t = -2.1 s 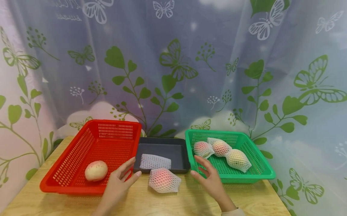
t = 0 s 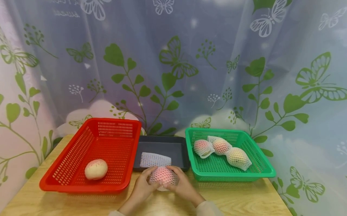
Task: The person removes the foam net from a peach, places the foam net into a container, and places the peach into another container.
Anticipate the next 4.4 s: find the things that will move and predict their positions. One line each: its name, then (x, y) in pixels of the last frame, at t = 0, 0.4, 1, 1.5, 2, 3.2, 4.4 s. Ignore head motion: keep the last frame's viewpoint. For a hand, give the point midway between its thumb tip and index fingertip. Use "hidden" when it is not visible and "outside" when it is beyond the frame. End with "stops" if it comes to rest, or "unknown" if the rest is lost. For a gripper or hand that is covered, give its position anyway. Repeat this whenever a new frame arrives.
pink peach: (163, 178) (163, 177) (165, 172) (168, 166) (169, 167) (164, 169) (159, 171)
white foam net: (164, 178) (163, 178) (166, 172) (168, 166) (170, 168) (167, 170) (165, 171)
left hand: (161, 171) (161, 172) (163, 167) (161, 160) (157, 162) (158, 165) (156, 167)
right hand: (165, 172) (164, 173) (167, 168) (170, 162) (171, 162) (170, 164) (172, 165)

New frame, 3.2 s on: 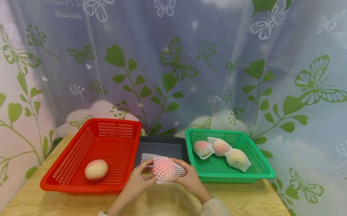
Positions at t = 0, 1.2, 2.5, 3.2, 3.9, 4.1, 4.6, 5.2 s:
pink peach: (164, 170) (159, 171) (135, 162) (115, 166) (115, 172) (115, 173) (115, 175) (115, 176)
white foam net: (168, 170) (165, 172) (171, 158) (165, 145) (161, 146) (161, 146) stops
left hand: (158, 166) (156, 168) (136, 156) (119, 160) (120, 166) (120, 167) stops
right hand: (170, 165) (172, 166) (177, 151) (172, 140) (171, 141) (170, 141) stops

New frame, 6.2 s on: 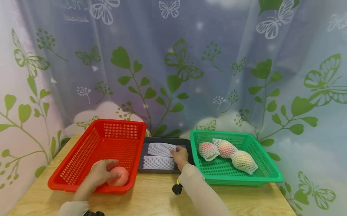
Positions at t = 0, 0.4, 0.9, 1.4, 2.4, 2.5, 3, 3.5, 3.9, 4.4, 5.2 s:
left hand: (123, 165) (124, 160) (139, 149) (169, 153) (197, 166) stops
right hand: (175, 146) (175, 139) (191, 127) (206, 127) (205, 140) (205, 141) (205, 145) (204, 148) (204, 148) (203, 148) (205, 144)

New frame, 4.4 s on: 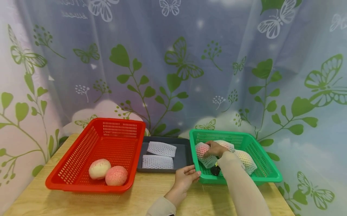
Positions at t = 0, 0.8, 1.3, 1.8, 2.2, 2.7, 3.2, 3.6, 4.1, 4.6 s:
pink peach: (204, 151) (204, 148) (204, 145) (205, 142) (203, 139) (190, 145) (177, 161) (168, 174) (165, 179) (165, 178)
white foam net: (205, 154) (207, 152) (205, 149) (205, 146) (204, 143) (191, 150) (178, 166) (169, 179) (166, 184) (166, 183)
left hand: (197, 166) (197, 167) (197, 166) (197, 166) (189, 159) (175, 152) (167, 158) (162, 169) (159, 175) (159, 174)
right hand: (202, 148) (204, 143) (204, 141) (205, 137) (203, 134) (192, 140) (179, 154) (171, 167) (169, 173) (169, 172)

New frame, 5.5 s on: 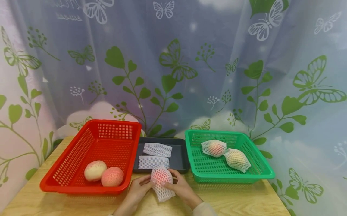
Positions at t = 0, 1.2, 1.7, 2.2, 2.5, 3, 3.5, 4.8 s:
left hand: (155, 174) (153, 161) (135, 157) (128, 158) (132, 157) (150, 159) (159, 170) (159, 172)
right hand: (166, 172) (180, 159) (196, 159) (201, 160) (198, 160) (184, 161) (168, 170) (167, 172)

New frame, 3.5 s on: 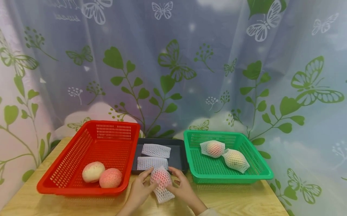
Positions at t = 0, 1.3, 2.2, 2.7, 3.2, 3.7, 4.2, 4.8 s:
pink peach: (161, 180) (162, 179) (166, 171) (171, 168) (169, 173) (166, 174) (163, 175) (159, 174)
white foam net: (162, 184) (162, 183) (166, 171) (170, 168) (168, 172) (166, 174) (165, 175) (163, 175)
left hand: (157, 171) (158, 173) (161, 166) (161, 165) (155, 159) (157, 168) (157, 170) (154, 170)
right hand: (167, 171) (165, 173) (168, 166) (169, 163) (168, 168) stops

